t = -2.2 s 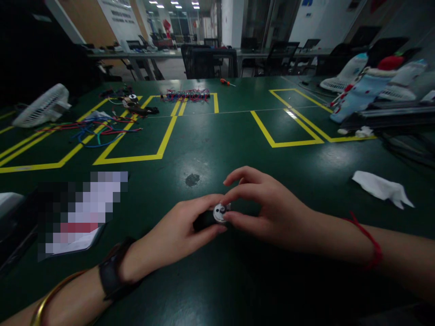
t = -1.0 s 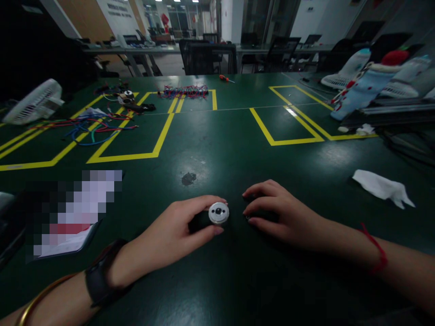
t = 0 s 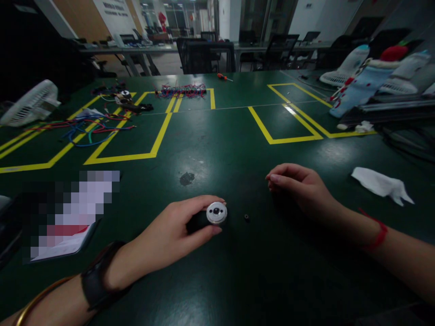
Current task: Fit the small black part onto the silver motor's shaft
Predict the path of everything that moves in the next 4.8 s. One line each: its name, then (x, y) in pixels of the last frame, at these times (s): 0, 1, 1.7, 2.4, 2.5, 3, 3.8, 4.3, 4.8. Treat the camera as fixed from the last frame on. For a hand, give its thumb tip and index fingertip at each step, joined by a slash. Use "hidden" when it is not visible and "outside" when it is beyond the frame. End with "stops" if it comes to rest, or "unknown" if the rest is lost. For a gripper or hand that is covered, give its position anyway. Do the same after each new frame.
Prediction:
small black ring-shaped part: (247, 217) (217, 210) (216, 211) (216, 211) (216, 211) (217, 210) (246, 215) stops
right hand: (270, 178)/(268, 178) (220, 216)/(216, 211) (264, 188)/(262, 190) (265, 186)/(263, 187) (264, 187)/(261, 190) (225, 219)/(215, 211) (252, 217)/(245, 215) (253, 219)/(244, 211) (260, 195)/(256, 196)

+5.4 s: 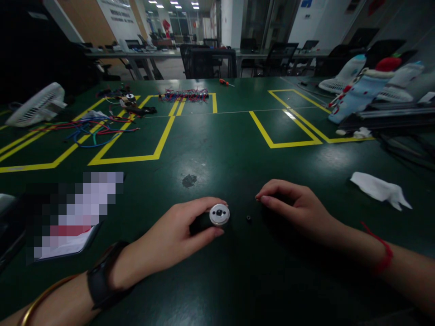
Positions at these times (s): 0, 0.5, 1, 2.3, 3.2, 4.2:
small black ring-shaped part: (248, 218) (248, 218) (246, 216) (219, 213) (219, 213) (247, 217)
right hand: (263, 200)/(259, 201) (271, 180)/(268, 180) (250, 220)/(244, 217) (263, 192)/(262, 196) (260, 196)/(258, 199) (253, 221)/(247, 217)

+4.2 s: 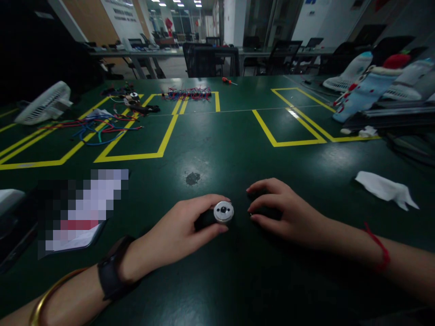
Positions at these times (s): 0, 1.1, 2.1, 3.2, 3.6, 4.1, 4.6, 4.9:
small black ring-shaped part: (250, 215) (252, 216) (252, 216) (223, 208) stops
right hand: (256, 219)/(251, 215) (268, 189)/(266, 191) (269, 191)/(267, 192) (226, 213)/(224, 209) (253, 198)/(252, 200) (269, 190)/(271, 197) stops

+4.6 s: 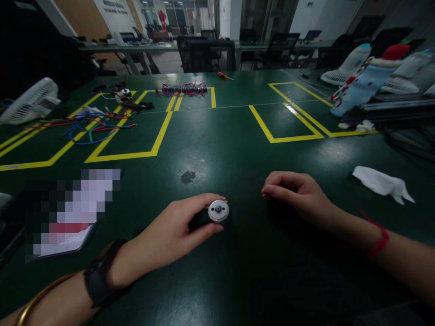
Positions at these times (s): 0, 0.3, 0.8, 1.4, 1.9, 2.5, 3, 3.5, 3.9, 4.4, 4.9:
small black ring-shaped part: (218, 209) (218, 209) (218, 209) (218, 209) (218, 208) (248, 213) (249, 214) (249, 214) (249, 214) (246, 214) (218, 206)
right hand: (265, 189)/(266, 196) (265, 189)/(266, 196) (263, 191)/(265, 197) (264, 191)/(263, 196) (228, 217)/(219, 207) (255, 216)/(249, 214) (267, 191)/(261, 189) (266, 190)/(262, 189) (266, 191)/(263, 190) (252, 218)/(247, 215) (223, 211)/(217, 208)

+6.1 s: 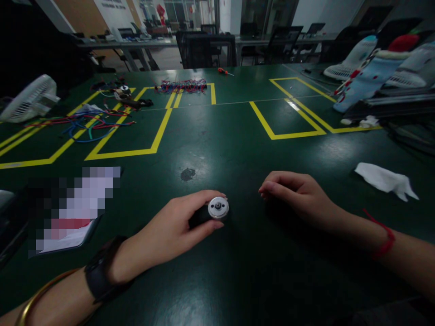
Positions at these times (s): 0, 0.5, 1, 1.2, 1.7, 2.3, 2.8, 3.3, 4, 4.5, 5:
small black ring-shaped part: (218, 206) (218, 206) (218, 206) (218, 204) (218, 205) (245, 211) (248, 211) (248, 211) (246, 212) (218, 204) (218, 206)
right hand: (265, 186)/(262, 195) (263, 187)/(262, 196) (229, 204)/(221, 197) (223, 208)/(219, 206) (225, 211)/(218, 204) (252, 213)/(246, 211) (273, 174)/(270, 172) (268, 180)/(264, 178) (252, 214)/(246, 210) (221, 211)/(216, 207) (266, 185)/(265, 186)

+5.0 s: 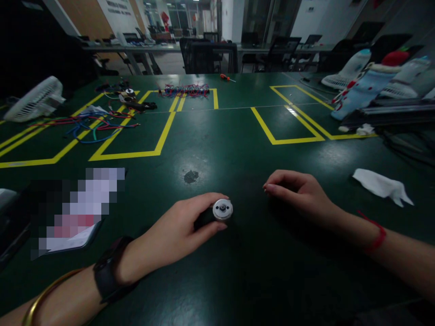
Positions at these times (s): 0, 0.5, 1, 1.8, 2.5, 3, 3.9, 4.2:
small black ring-shaped part: (222, 207) (222, 207) (222, 207) (235, 190) (251, 215) stops
right hand: (269, 188)/(267, 190) (270, 187)/(270, 191) (264, 197)/(259, 195) (241, 195)/(236, 193) (270, 191)/(265, 191) (271, 186)/(267, 186) (260, 207)/(256, 203) (253, 218)/(250, 215)

